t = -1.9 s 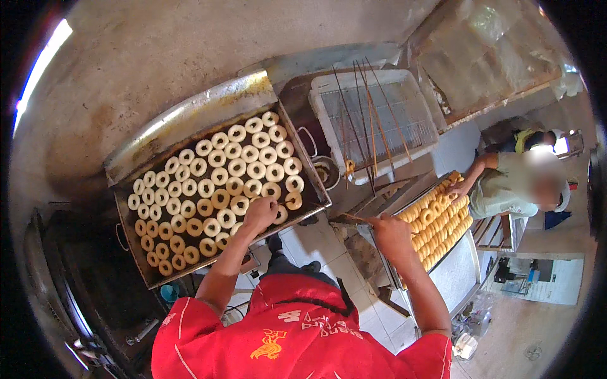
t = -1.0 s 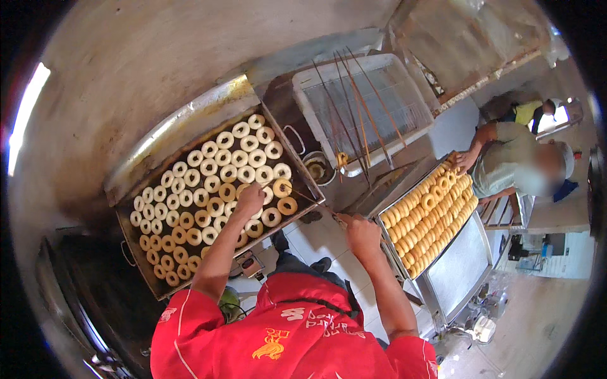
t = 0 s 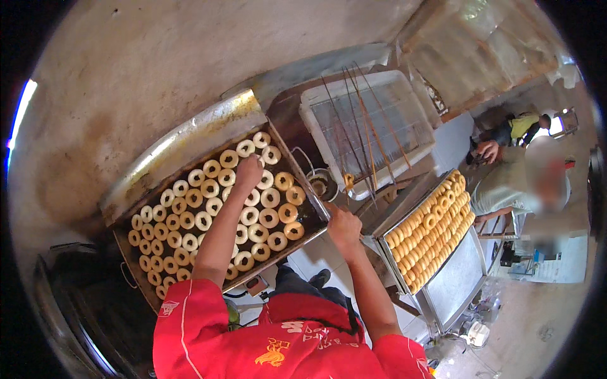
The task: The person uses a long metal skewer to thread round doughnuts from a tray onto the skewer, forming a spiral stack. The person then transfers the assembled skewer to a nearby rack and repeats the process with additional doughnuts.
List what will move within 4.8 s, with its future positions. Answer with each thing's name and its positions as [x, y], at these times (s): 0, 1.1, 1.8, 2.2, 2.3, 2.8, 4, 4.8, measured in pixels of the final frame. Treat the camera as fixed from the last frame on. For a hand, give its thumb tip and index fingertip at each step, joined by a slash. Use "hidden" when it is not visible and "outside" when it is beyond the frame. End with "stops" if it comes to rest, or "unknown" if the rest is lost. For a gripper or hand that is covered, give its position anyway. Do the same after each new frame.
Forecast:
long wooden turning stick: [311, 192] [306, 195] [317, 218] [301, 216] [297, 214] [285, 184] [312, 228] [259, 188]
thin wooden turning stick: [260, 156] [236, 175] [261, 201] [228, 210] [239, 203] [218, 176] [259, 223] [215, 181]
ring doughnut: hidden [254, 167] [261, 182] [263, 183] [263, 183] hidden hidden hidden
left hand: [260, 162]/[257, 163] [240, 181]/[235, 174] [263, 215]/[258, 209] [241, 218]/[236, 214] [241, 215]/[236, 212] [224, 183]/[220, 183] [257, 233]/[254, 228] [214, 187]/[214, 191]
right hand: [338, 221]/[332, 206] [324, 209]/[316, 197] [353, 236]/[343, 225] [342, 233]/[332, 223] [335, 229]/[325, 220] [316, 203]/[308, 194] [351, 238]/[339, 230] [301, 203]/[290, 193]

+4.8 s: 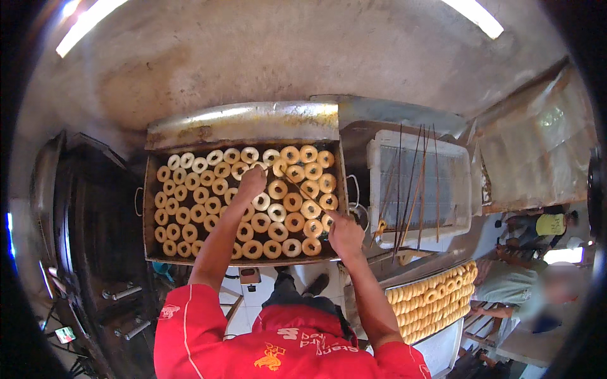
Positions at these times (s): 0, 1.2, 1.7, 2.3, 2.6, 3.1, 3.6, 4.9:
long wooden turning stick: [304, 193] [288, 196] [295, 207] [332, 236] [335, 249] [338, 256] [266, 177] [253, 198]
thin wooden turning stick: [266, 167] [242, 189] [229, 196] [254, 221] [260, 234] [274, 248] [220, 174] [210, 199]
left hand: [263, 171]/[260, 174] [240, 200]/[239, 196] [234, 206]/[230, 203] [256, 228]/[252, 225] [266, 243]/[263, 240] [271, 255]/[266, 251] [221, 187]/[216, 183] [213, 209]/[210, 205]
right hand: [334, 225]/[329, 212] [322, 220]/[315, 210] [322, 226]/[313, 215] [355, 248]/[346, 239] [362, 257]/[352, 249] [367, 262]/[357, 255] [304, 210]/[297, 197] [288, 219]/[278, 208]

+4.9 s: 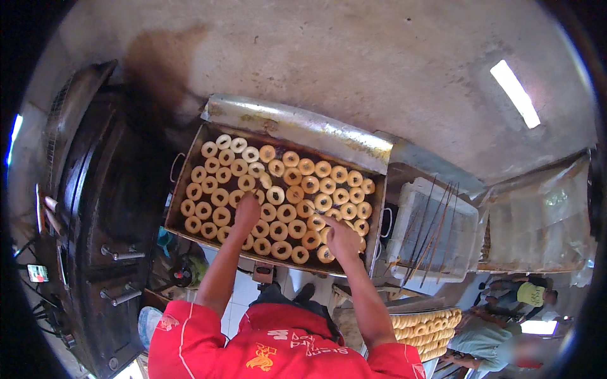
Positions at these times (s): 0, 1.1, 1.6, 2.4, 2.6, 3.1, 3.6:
long wooden turning stick: [305, 204] [341, 277] [330, 264] [324, 256] [299, 240] [279, 221] [270, 196]
thin wooden turning stick: [254, 190] [282, 244] [257, 235] [254, 234] [257, 211] [235, 178] [249, 165]
ring doughnut: hidden hidden hidden hidden hidden [250, 182] [256, 170]
left hand: [255, 201]/[252, 196] [282, 258]/[279, 257] [262, 245]/[258, 243] [254, 240]/[250, 237] [255, 216]/[252, 215] [237, 186]/[235, 185] [245, 169]/[242, 169]
right hand: [332, 231]/[326, 219] [374, 291]/[367, 284] [359, 282]/[353, 273] [347, 274]/[341, 265] [328, 264]/[322, 255] [302, 249]/[299, 236] [294, 233]/[292, 220]

